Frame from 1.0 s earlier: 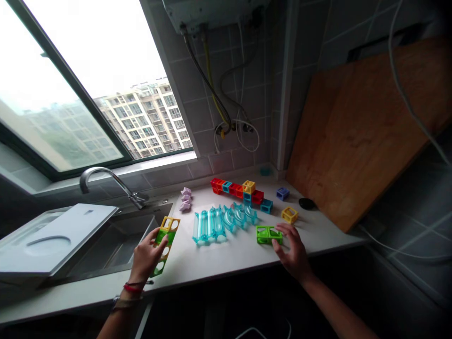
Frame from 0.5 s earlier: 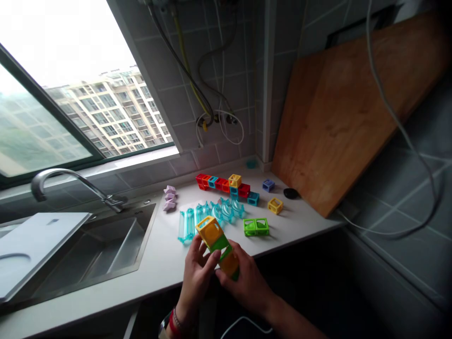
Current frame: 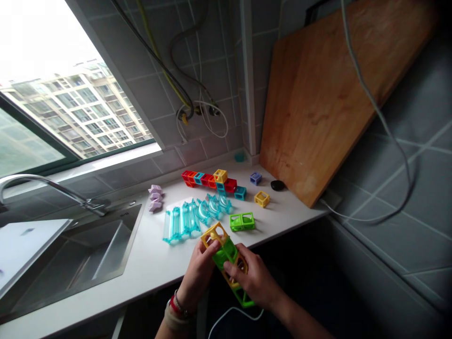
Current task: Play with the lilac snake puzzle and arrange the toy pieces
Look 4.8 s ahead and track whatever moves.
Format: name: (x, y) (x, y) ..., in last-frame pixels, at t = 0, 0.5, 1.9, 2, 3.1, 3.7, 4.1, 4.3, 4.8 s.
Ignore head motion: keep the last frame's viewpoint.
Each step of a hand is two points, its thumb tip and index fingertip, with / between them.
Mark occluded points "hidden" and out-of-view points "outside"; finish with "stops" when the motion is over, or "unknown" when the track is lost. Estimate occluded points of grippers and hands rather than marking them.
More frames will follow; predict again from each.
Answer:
yellow cube block: (215, 236) (146, 255) (151, 249) stops
yellow cube block: (236, 271) (258, 266) (261, 240) (257, 237) (250, 235) (282, 220) (291, 219) (279, 223) (274, 221)
green cube block: (226, 254) (252, 244) (257, 223) (252, 221) (246, 220) (237, 218) (240, 210) (240, 214) (233, 215)
green cube block: (245, 294) (265, 289) (266, 258) (262, 255) (255, 253) (278, 235) (275, 216) (267, 215) (260, 212)
green double cube block: (242, 221) (242, 221) (239, 222) (237, 223) (237, 227) (245, 219) (241, 224) (246, 230) (242, 228)
left hand: (219, 240)/(222, 234) (159, 251)/(145, 250) (246, 232)/(235, 219) (246, 234)/(236, 217) (246, 215)/(246, 214) (250, 227)/(245, 206) (242, 216)/(236, 207) (239, 220)/(235, 213) (234, 221)/(228, 213)
right hand: (225, 264)/(226, 261) (260, 243)/(243, 252) (262, 225)/(258, 226) (256, 223)/(254, 222) (248, 231)/(247, 221) (284, 217)/(281, 212) (287, 216)/(286, 210) (280, 214)/(276, 215) (277, 215)/(274, 217)

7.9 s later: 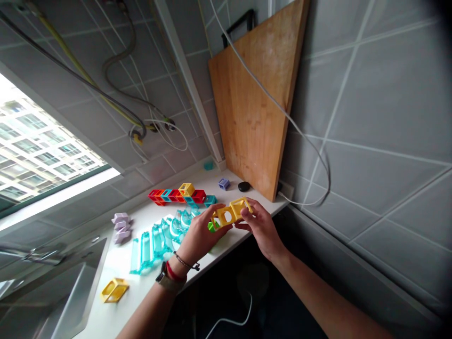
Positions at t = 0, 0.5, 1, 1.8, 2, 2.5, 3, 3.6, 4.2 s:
yellow cube block: (240, 209) (234, 223) (229, 230) (227, 239) (231, 222) (206, 194) (207, 193) (215, 211) (211, 248)
yellow cube block: (223, 218) (213, 227) (202, 234) (206, 245) (214, 228) (195, 199) (197, 199) (197, 221) (186, 263)
yellow cube block: (186, 189) (186, 189) (186, 189) (186, 189) (186, 189) (186, 188) (172, 185) (180, 232) (165, 259)
left hand: (230, 225)/(225, 209) (224, 237)/(216, 219) (211, 238)/(208, 223) (221, 250)/(207, 229) (204, 225)/(190, 200) (195, 191)/(186, 187) (177, 187)/(175, 182) (187, 237)/(187, 218) (162, 255)/(170, 249)
right hand: (243, 209)/(241, 200) (240, 222)/(232, 218) (235, 234)/(228, 227) (218, 258)/(221, 232) (221, 235)/(226, 211) (200, 205)/(203, 194) (203, 202)/(204, 194) (207, 225)/(208, 211) (203, 274)/(201, 244)

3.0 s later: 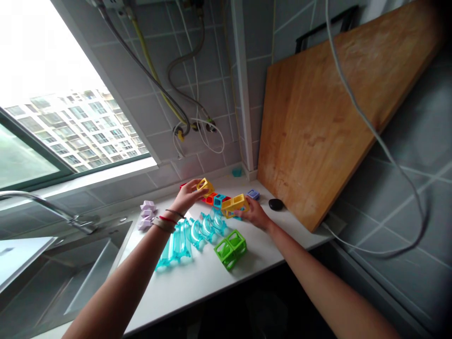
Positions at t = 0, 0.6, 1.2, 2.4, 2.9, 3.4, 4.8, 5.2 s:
yellow cube block: (130, 280) (130, 280) (130, 280) (130, 280) (130, 280) (128, 285) outside outside
yellow cube block: (239, 203) (258, 232) (260, 286) outside (159, 314) outside outside outside
yellow cube block: (228, 207) (236, 238) (230, 290) outside outside outside outside outside
yellow cube block: (205, 186) (215, 245) (200, 277) outside (132, 331) outside outside outside
left hand: (211, 190)/(208, 183) (224, 255)/(223, 231) (200, 274)/(204, 264) outside (143, 330)/(138, 303) outside outside outside
right hand: (234, 212)/(235, 203) (248, 248)/(248, 229) (246, 318)/(245, 275) outside/(221, 329) outside/(196, 288) (110, 306)/(115, 288) unknown

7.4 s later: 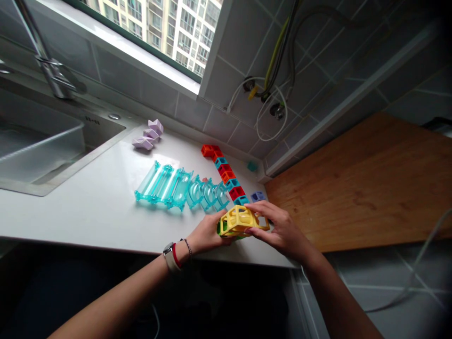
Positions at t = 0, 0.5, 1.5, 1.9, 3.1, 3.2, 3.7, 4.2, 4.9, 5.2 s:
yellow cube block: (246, 224) (245, 224) (266, 211) (266, 164) hidden hidden hidden hidden hidden hidden
yellow cube block: (245, 216) (245, 215) (265, 201) (271, 158) (243, 157) stops
yellow cube block: (231, 229) (230, 229) (250, 216) (256, 163) hidden hidden hidden hidden hidden hidden
yellow cube block: (230, 220) (230, 220) (247, 206) (259, 155) (237, 153) stops
green double cube block: (222, 229) (221, 227) (229, 218) (244, 156) (225, 149) stops
red, blue and orange cube row: (234, 186) (234, 186) (234, 186) (234, 186) (234, 186) (232, 190) (237, 189) (256, 221) (257, 238) (258, 239)
blue and red cube pair: (222, 166) (222, 166) (222, 166) (222, 166) (222, 166) (219, 169) (228, 161) (228, 211) (214, 235) (215, 238)
orange cube block: (217, 154) (217, 154) (217, 154) (217, 154) (217, 154) (214, 156) (225, 146) (215, 203) (183, 234) (182, 237)
red and orange cube pair: (208, 151) (208, 151) (208, 151) (208, 151) (208, 151) (206, 152) (215, 138) (188, 206) (156, 243) (151, 248)
left hand: (236, 241)/(236, 220) (239, 244)/(239, 218) (237, 231)/(224, 192) (214, 232)/(220, 228) (226, 244)/(220, 243) (223, 244)/(219, 244) (218, 242)/(220, 243) (162, 189)/(176, 192) (187, 235)/(169, 216) (187, 238)/(168, 217)
right hand: (249, 230)/(244, 209) (248, 229)/(244, 209) (270, 211)/(260, 189) (268, 155)/(277, 150) (220, 156)/(225, 153) (214, 162)/(221, 158) (224, 154)/(228, 150) (221, 215)/(218, 196) (225, 243)/(231, 222) (238, 245)/(243, 226)

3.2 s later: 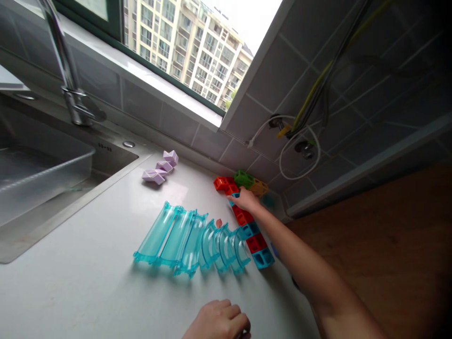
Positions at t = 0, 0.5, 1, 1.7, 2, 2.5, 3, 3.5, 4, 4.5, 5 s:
red, blue and orange cube row: (252, 236) (262, 243) outside outside outside (291, 334) (291, 329) stops
blue and red cube pair: (235, 204) (250, 201) (269, 308) (234, 327) (230, 332) outside outside outside (317, 320) (315, 324) (315, 324)
orange cube block: (231, 188) (246, 182) (253, 298) outside outside outside outside outside outside outside outside
red and orange cube pair: (222, 184) (236, 173) (212, 303) outside outside outside outside outside outside outside outside
left hand: (246, 335)/(241, 334) outside (182, 290)/(196, 271) outside/(179, 302) outside/(177, 306) outside/(193, 310) outside/(173, 318) outside/(170, 328) outside/(180, 328) outside outside
right hand: (231, 197)/(239, 192) (246, 192)/(251, 187) (258, 315)/(258, 287) outside/(263, 308) outside/(278, 312) (249, 334)/(253, 302) outside outside outside/(330, 321) outside outside

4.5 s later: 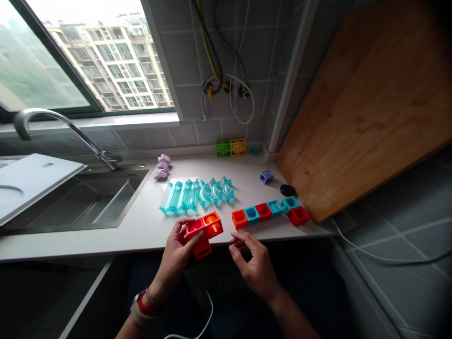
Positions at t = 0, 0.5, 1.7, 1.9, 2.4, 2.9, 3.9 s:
red, blue and orange cube row: (258, 213) (258, 213) (258, 213) (256, 214) (249, 213) (238, 249) (240, 254)
orange cube block: (212, 224) (229, 238) (229, 241) (220, 237) (212, 235) (208, 238) (198, 257)
red and orange cube pair: (198, 238) (208, 258) (186, 224) stops
left hand: (204, 231)/(195, 222) (209, 244)/(209, 234) (231, 252)/(228, 233) (225, 248)/(218, 227) (223, 245)/(215, 224) (219, 250)/(212, 225) (217, 270)/(211, 228)
right hand: (234, 247)/(230, 236) (230, 236)/(226, 222) (236, 251)/(233, 233) (242, 232)/(246, 206) (237, 223)/(233, 204) (229, 238)/(228, 219) (226, 266)/(223, 232)

